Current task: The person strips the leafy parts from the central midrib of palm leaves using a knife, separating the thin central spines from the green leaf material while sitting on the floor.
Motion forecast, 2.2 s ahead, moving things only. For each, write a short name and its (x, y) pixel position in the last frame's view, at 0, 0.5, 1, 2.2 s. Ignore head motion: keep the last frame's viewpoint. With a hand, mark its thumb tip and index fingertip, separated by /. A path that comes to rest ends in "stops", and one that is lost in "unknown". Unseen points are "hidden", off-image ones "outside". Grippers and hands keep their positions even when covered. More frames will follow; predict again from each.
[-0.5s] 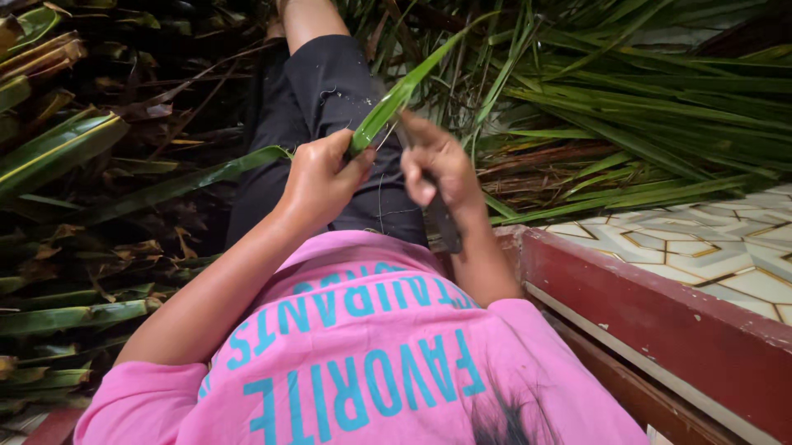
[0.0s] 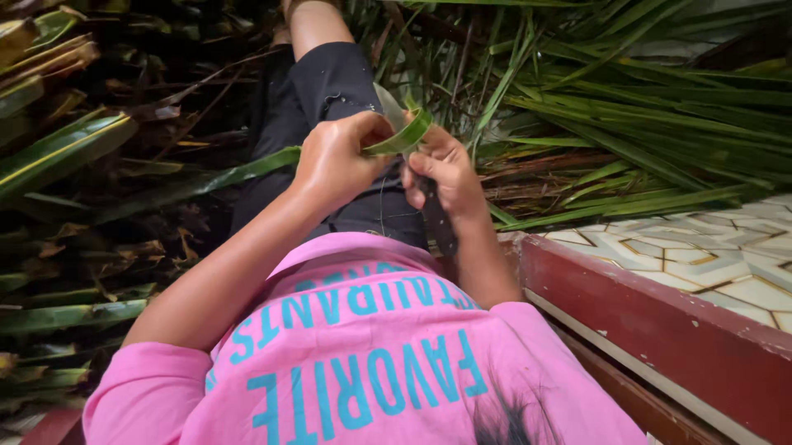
green palm leaflet: (394, 143) (393, 147) (398, 165) (454, 161)
black-handled knife: (421, 176) (432, 144) (448, 163) (492, 150)
left hand: (390, 167)/(391, 142) (399, 114)/(405, 110) (407, 147)/(412, 145) (465, 142)/(467, 138)
right hand: (412, 165)/(412, 120) (429, 147)/(441, 100) (442, 160)/(448, 112) (489, 147)/(512, 101)

